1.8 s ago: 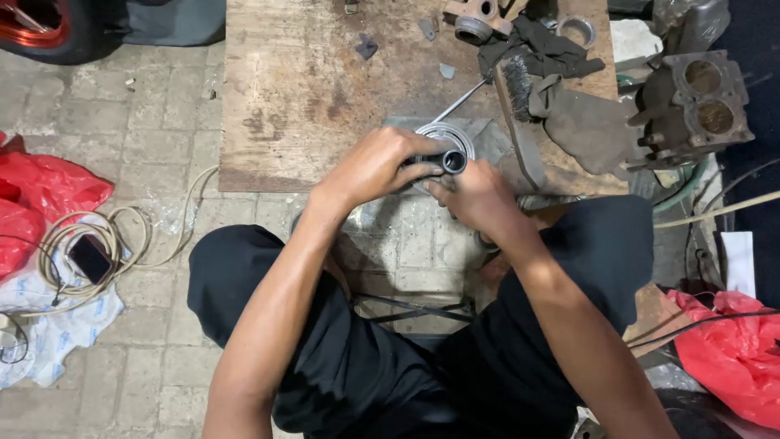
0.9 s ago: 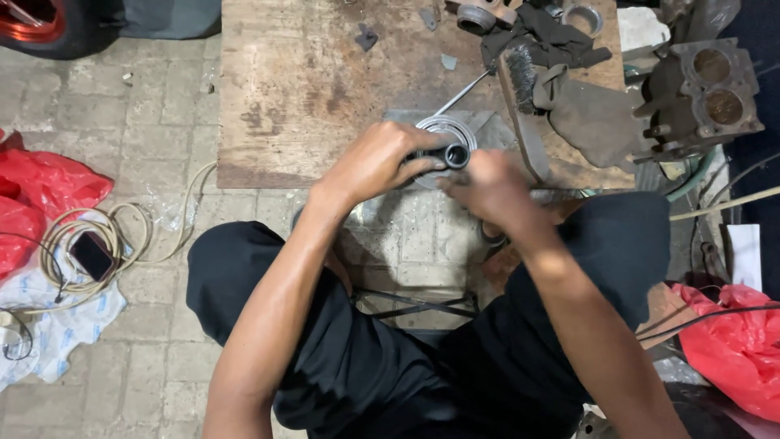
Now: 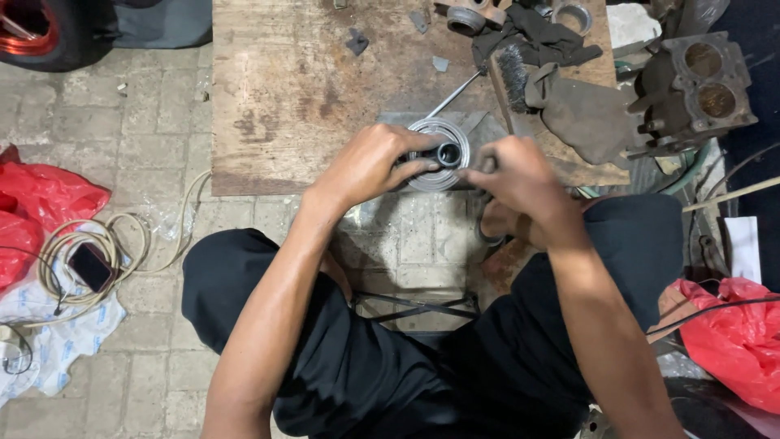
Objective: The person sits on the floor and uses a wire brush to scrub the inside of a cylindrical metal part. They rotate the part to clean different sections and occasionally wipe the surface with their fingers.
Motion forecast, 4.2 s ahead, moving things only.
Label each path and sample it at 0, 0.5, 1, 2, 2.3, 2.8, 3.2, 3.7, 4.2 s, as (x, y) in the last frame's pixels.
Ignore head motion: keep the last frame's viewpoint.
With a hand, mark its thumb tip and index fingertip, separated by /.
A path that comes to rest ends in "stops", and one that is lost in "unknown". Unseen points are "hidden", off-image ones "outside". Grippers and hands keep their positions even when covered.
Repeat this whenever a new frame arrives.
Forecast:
small dark gray abrasive piece: (486, 165) (492, 161) (478, 172) (450, 187) (455, 183) (461, 181) (447, 185) (444, 187) (436, 190)
right hand: (463, 179)/(478, 182) (477, 164)/(488, 169) (466, 184)/(471, 178) (430, 189)/(437, 188) (436, 190)/(445, 184) (435, 191)/(461, 197) (426, 193)/(444, 189) (429, 186)/(440, 193) (433, 186)/(443, 211)

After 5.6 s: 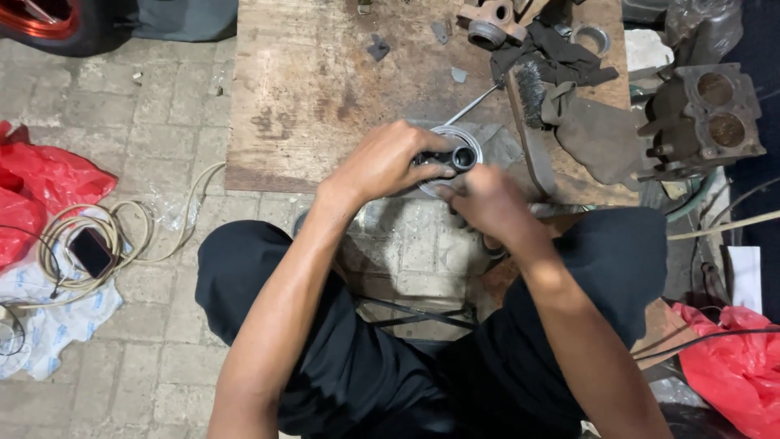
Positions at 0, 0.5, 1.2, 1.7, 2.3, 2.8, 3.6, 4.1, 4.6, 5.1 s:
right hand: (433, 198)/(454, 208) (436, 194)/(455, 186) (432, 185)/(451, 184) (435, 188)/(452, 189) (441, 195)/(459, 192) (442, 195)/(458, 199) (441, 196)/(460, 195) (442, 195)/(459, 199) (447, 195)/(463, 205) (447, 196)/(465, 205)

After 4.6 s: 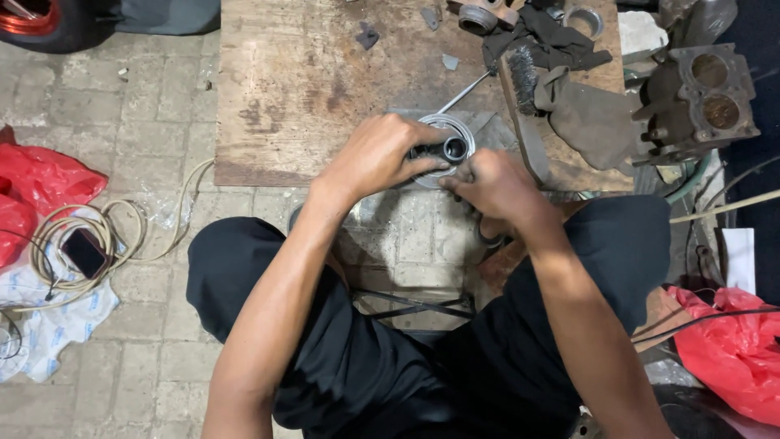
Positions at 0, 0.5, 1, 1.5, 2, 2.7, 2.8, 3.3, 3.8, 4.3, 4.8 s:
small dark gray abrasive piece: (463, 174) (463, 175) (465, 175) (467, 173) (461, 175) (458, 173) (455, 174) (457, 175) (455, 176) (471, 173) (478, 170)
right hand: (443, 186)/(460, 195) (443, 187)/(461, 195) (446, 186)/(465, 191) (450, 185)/(468, 193) (443, 187)/(467, 189) (442, 183)/(462, 183) (431, 183)/(455, 179) (434, 186)/(461, 183) (433, 183)/(461, 176) (447, 185)/(468, 190) (459, 184)/(480, 187)

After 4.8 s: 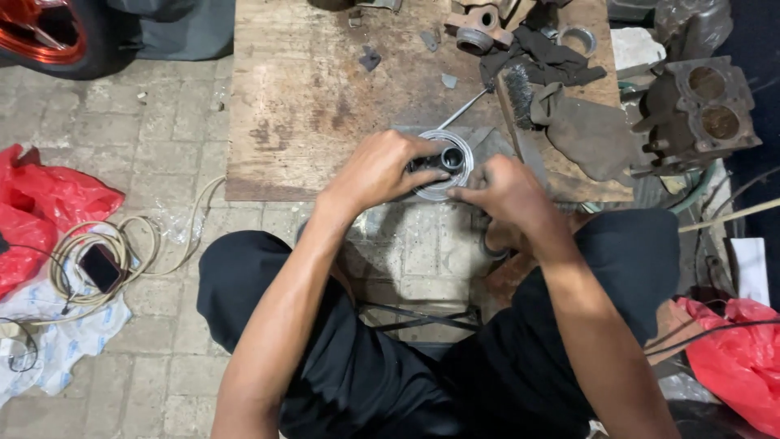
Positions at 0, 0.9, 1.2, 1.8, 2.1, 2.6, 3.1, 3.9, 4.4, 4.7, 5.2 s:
small dark gray abrasive piece: (477, 180) (456, 183) (464, 182) (459, 185) (466, 185) (452, 187) (450, 187) (473, 180) (462, 184) (458, 184) (470, 179)
right hand: (458, 194)/(479, 197) (431, 196)/(459, 189) (443, 196)/(465, 197) (435, 202)/(454, 190) (442, 199)/(472, 193) (428, 196)/(447, 193) (426, 196)/(450, 188) (456, 197)/(474, 199) (442, 199)/(464, 193) (436, 201)/(463, 188) (457, 194)/(471, 200)

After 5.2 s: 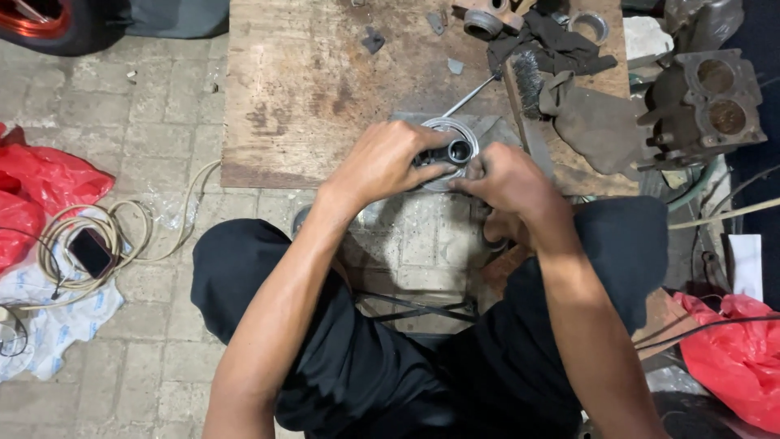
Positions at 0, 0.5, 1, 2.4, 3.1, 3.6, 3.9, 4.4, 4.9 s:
small dark gray abrasive piece: (474, 169) (476, 171) (469, 175) (464, 177) (455, 180) (454, 177) (484, 170) (472, 173) (458, 184)
right hand: (460, 184)/(474, 190) (459, 186)/(480, 195) (462, 187)/(472, 185) (444, 190)/(467, 188) (432, 192)/(449, 186) (434, 187)/(453, 181) (469, 183)/(486, 191) (451, 187)/(469, 186) (442, 200)/(454, 205)

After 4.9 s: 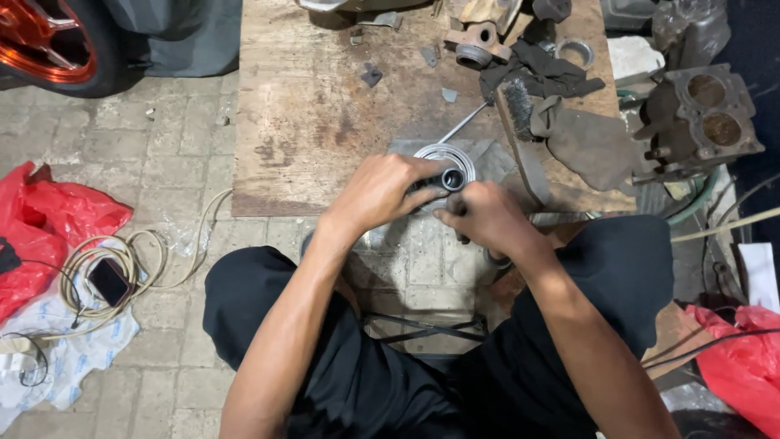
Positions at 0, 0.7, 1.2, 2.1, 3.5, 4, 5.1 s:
small dark gray abrasive piece: (456, 205) (487, 197) (480, 200) (455, 209) stops
right hand: (441, 221)/(454, 225) (470, 213)/(481, 206) (468, 221)/(479, 218) (439, 209)/(453, 212) (425, 216)/(455, 211) (429, 209)/(452, 212) (434, 208)/(458, 211)

